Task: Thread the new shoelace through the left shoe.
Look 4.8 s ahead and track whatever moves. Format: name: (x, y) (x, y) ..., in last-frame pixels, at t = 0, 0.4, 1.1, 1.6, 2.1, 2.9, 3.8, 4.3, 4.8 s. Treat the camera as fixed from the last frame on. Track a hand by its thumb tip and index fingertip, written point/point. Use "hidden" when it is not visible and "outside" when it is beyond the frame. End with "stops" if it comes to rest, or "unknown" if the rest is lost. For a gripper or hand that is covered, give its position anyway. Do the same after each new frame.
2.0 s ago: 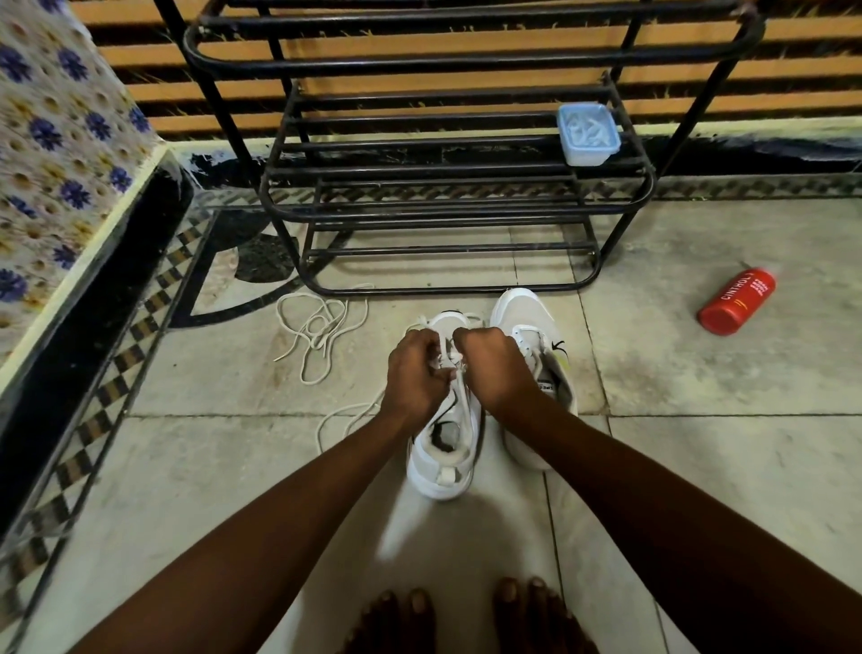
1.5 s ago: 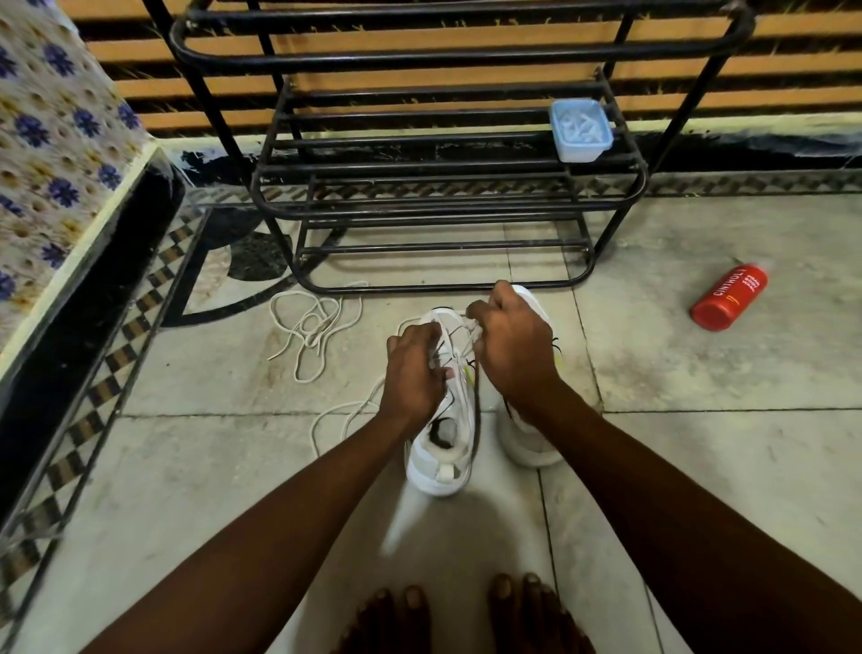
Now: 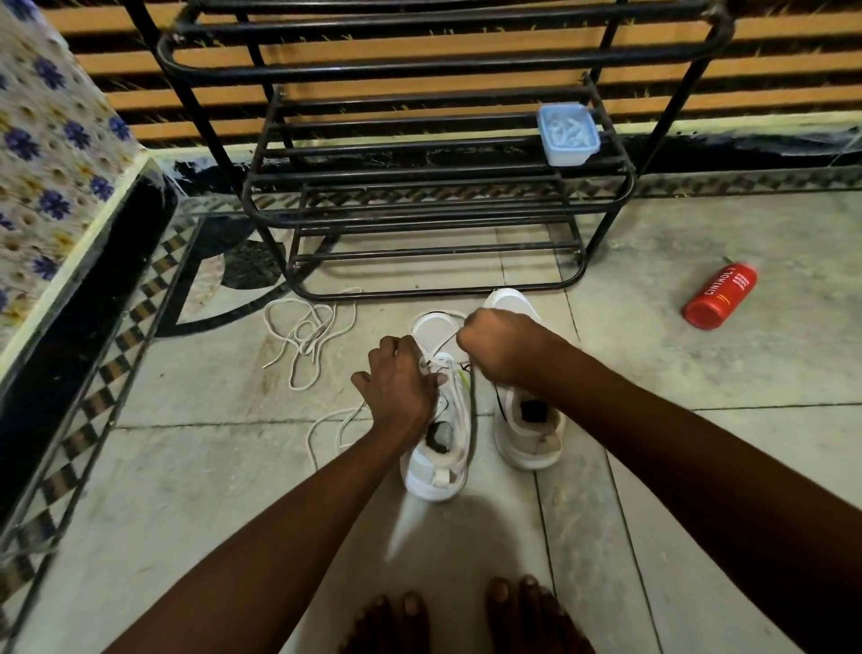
white shoelace: (442, 353) (452, 364) (461, 362) (445, 362) (459, 364) (419, 333) (449, 343) (444, 340) (438, 355)
left hand: (439, 371)/(416, 352) (439, 372)/(417, 350) (438, 372)/(414, 351) (430, 367)/(418, 352) (438, 369)/(415, 342) (365, 287)/(359, 285) (440, 331)/(438, 302) (451, 304)/(462, 296) (442, 403)/(428, 356)
right hand: (480, 349)/(473, 347) (498, 297)/(493, 313) (499, 288)/(498, 312) (482, 316)/(500, 319) (467, 306)/(473, 314) (521, 322)/(521, 336) (503, 330)/(500, 350) (512, 329)/(511, 347) (472, 343)/(475, 348)

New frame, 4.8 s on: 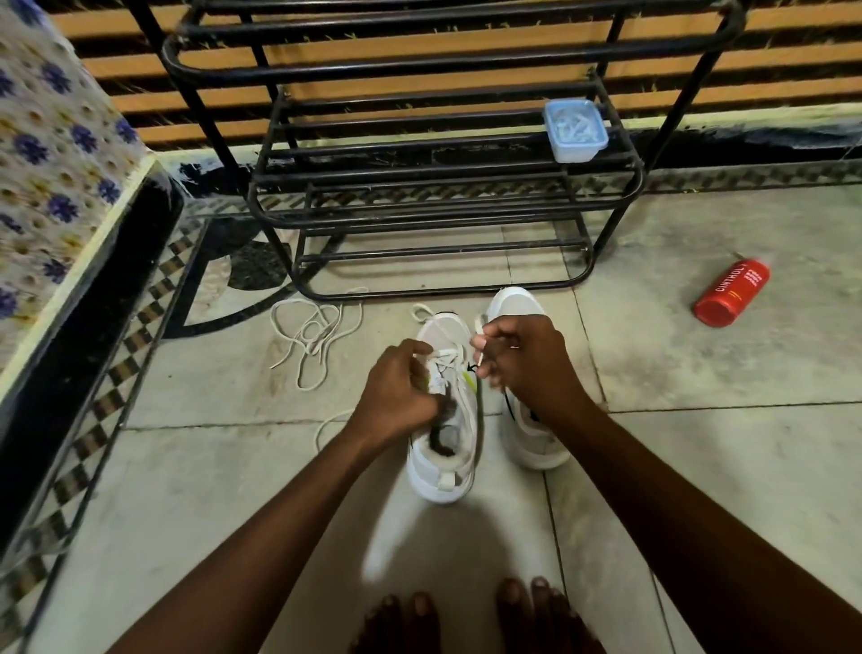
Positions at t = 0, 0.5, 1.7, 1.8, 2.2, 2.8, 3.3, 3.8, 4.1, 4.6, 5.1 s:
white shoelace: (446, 355) (441, 345) (435, 343) (436, 344) (437, 358) (443, 357) (421, 364) (410, 367) (417, 362) stops
left hand: (450, 403)/(435, 356) (420, 389)/(426, 385) (432, 374)/(421, 382) (431, 375)/(418, 379) (397, 377)/(403, 374) (430, 366)/(428, 371) (382, 299)/(380, 311) (326, 272)/(346, 285) (390, 318)/(385, 337) (414, 354)/(417, 351) (383, 331)/(376, 326)
right hand: (480, 342)/(483, 347) (447, 361)/(449, 363) (429, 376)/(448, 379) (429, 376)/(446, 379) (451, 404)/(450, 380) (453, 397)/(454, 390) (458, 402)/(450, 378) (458, 401)/(451, 383) (458, 398)/(452, 381) (465, 402)/(457, 383) (465, 404)/(459, 382)

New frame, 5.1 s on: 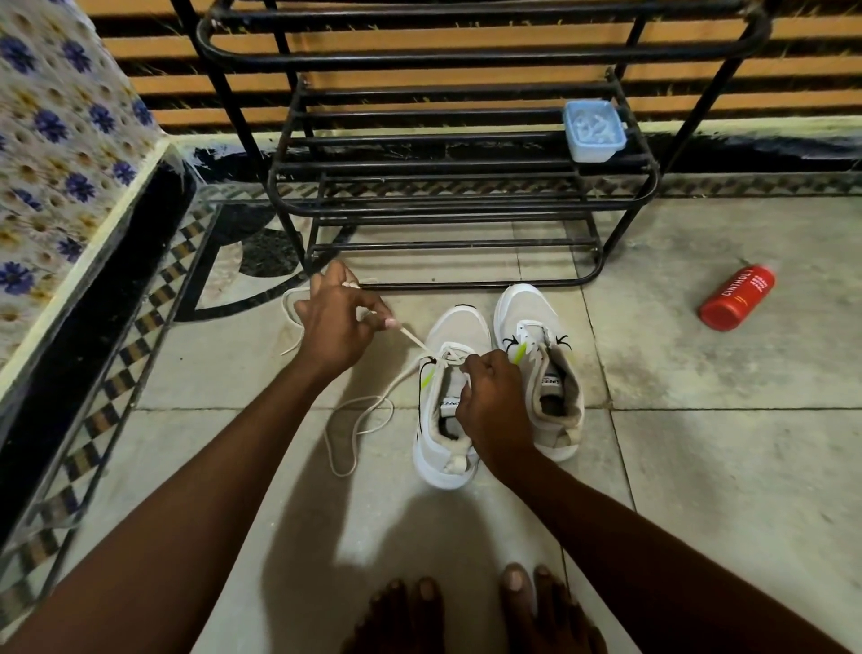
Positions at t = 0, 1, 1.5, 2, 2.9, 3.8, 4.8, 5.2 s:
white shoelace: (428, 353) (431, 365) (433, 361) (404, 334) (422, 334) (450, 345) (462, 346) (461, 347)
left hand: (397, 321)/(391, 316) (386, 380)/(380, 388) (409, 386)/(406, 375) (405, 324)/(405, 324) (303, 380)/(309, 384) (428, 350)/(415, 342) (460, 360)/(450, 355) (460, 364)/(451, 357)
right hand: (474, 396)/(469, 374) (482, 396)/(473, 375) (467, 390)/(468, 373) (414, 327)/(411, 318) (491, 294)/(480, 299) (453, 383)/(468, 360) (482, 375)/(486, 358) (480, 376)/(484, 358)

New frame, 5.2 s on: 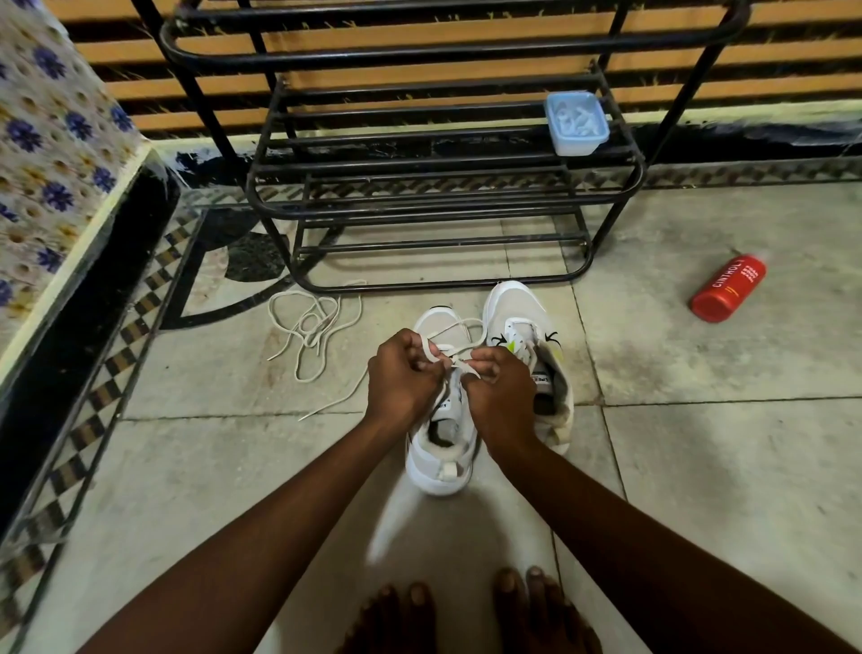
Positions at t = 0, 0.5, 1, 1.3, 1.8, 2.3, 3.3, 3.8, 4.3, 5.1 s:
white shoelace: (447, 348) (449, 346) (444, 347) (442, 354) (449, 355) (450, 353) (450, 364) (450, 359) (476, 319) (429, 337)
left hand: (447, 365)/(437, 358) (441, 374)/(444, 361) (452, 368)/(431, 350) (451, 373)/(425, 348) (449, 377)/(418, 349) (445, 377)/(406, 340) (439, 379)/(420, 365) (437, 375)/(419, 363) (481, 348)/(480, 310) (365, 309)/(366, 309)
right hand: (468, 376)/(471, 358) (470, 369)/(467, 358) (472, 359)/(467, 362) (467, 366)/(468, 357) (493, 325)/(486, 326) (503, 277)/(500, 284) (483, 378)/(494, 366) (477, 332)/(489, 333) (493, 275)/(485, 282) (555, 339)/(551, 349)

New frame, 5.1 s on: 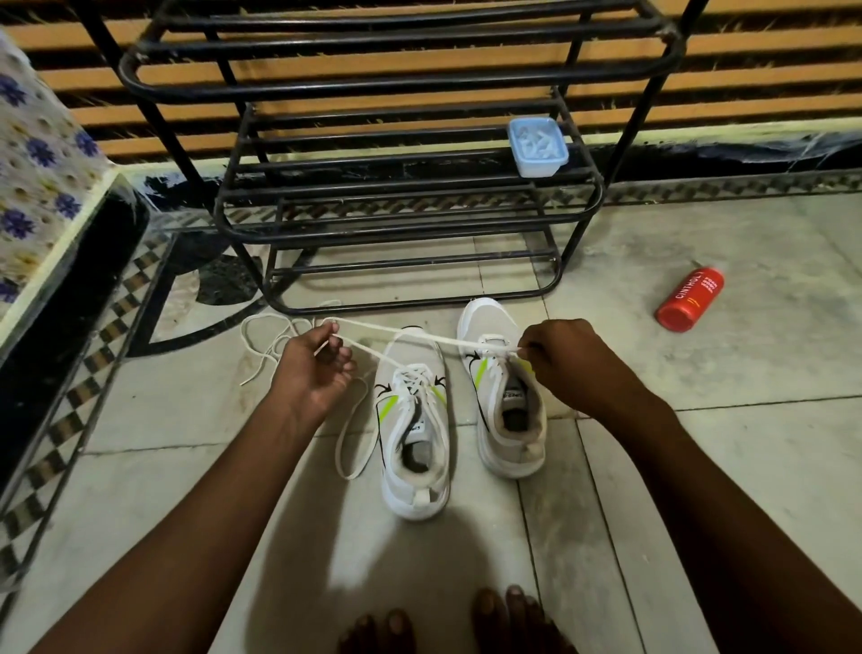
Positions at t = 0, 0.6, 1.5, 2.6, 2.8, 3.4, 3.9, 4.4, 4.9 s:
white shoelace: (401, 357) (426, 351) (410, 367) (406, 370) (405, 371) (399, 374) (398, 374) (400, 374) (406, 379)
left hand: (337, 331)/(338, 331) (422, 394)/(414, 350) (382, 408)/(389, 413) (389, 405)/(397, 407) (390, 405)/(398, 406) (389, 404)/(396, 405) (381, 397)/(399, 403) (393, 398)/(392, 402) (369, 399)/(372, 399)
right hand: (526, 355)/(522, 364) (459, 351)/(459, 358) (422, 375)/(434, 375) (409, 387)/(414, 379) (406, 391)/(415, 386) (406, 388)/(417, 388) (405, 395)/(412, 388) (398, 390)/(422, 391) (436, 426)/(428, 404)

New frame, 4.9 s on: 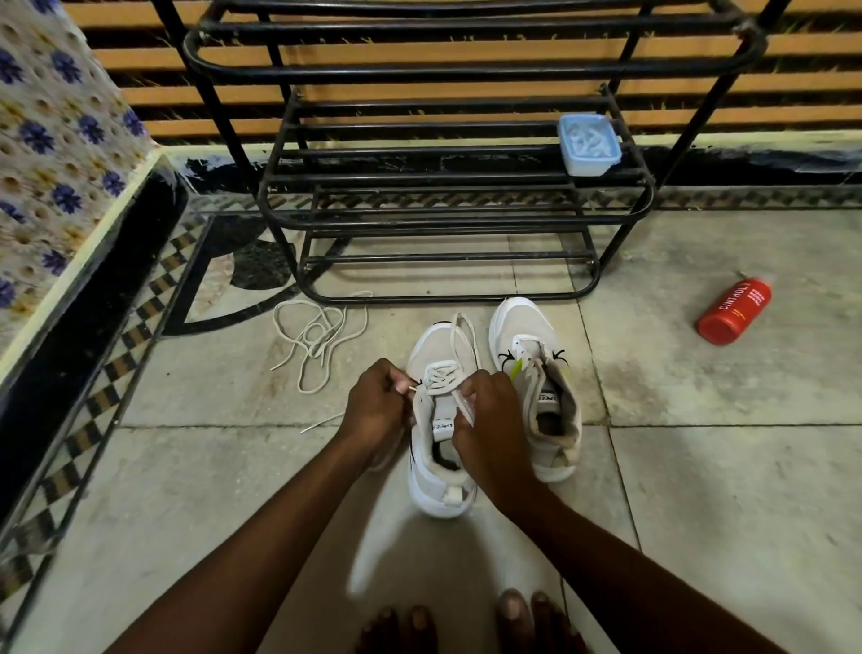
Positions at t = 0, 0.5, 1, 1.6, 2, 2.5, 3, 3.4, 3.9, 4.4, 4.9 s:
white shoelace: (439, 375) (423, 385) (418, 383) (418, 384) (431, 383) (432, 381) (435, 377) (409, 358) (424, 349) (424, 359) (436, 370)
left hand: (400, 392)/(404, 393) (361, 337)/(369, 333) (349, 318)/(359, 338) (349, 314)/(358, 329) (422, 376)/(406, 405) (402, 403)/(394, 408) (423, 384)/(406, 382) (396, 325)/(390, 346) (320, 385)/(324, 390) (313, 386)/(318, 393) (422, 390)/(419, 390)
right hand: (469, 424)/(463, 401) (470, 423)/(469, 399) (472, 412)/(471, 390) (475, 397)/(477, 391) (472, 395)/(475, 391) (472, 430)/(471, 399) (454, 409)/(462, 368) (418, 343)/(421, 337) (487, 317)/(478, 322) (482, 330)/(472, 313) (450, 408)/(462, 379)

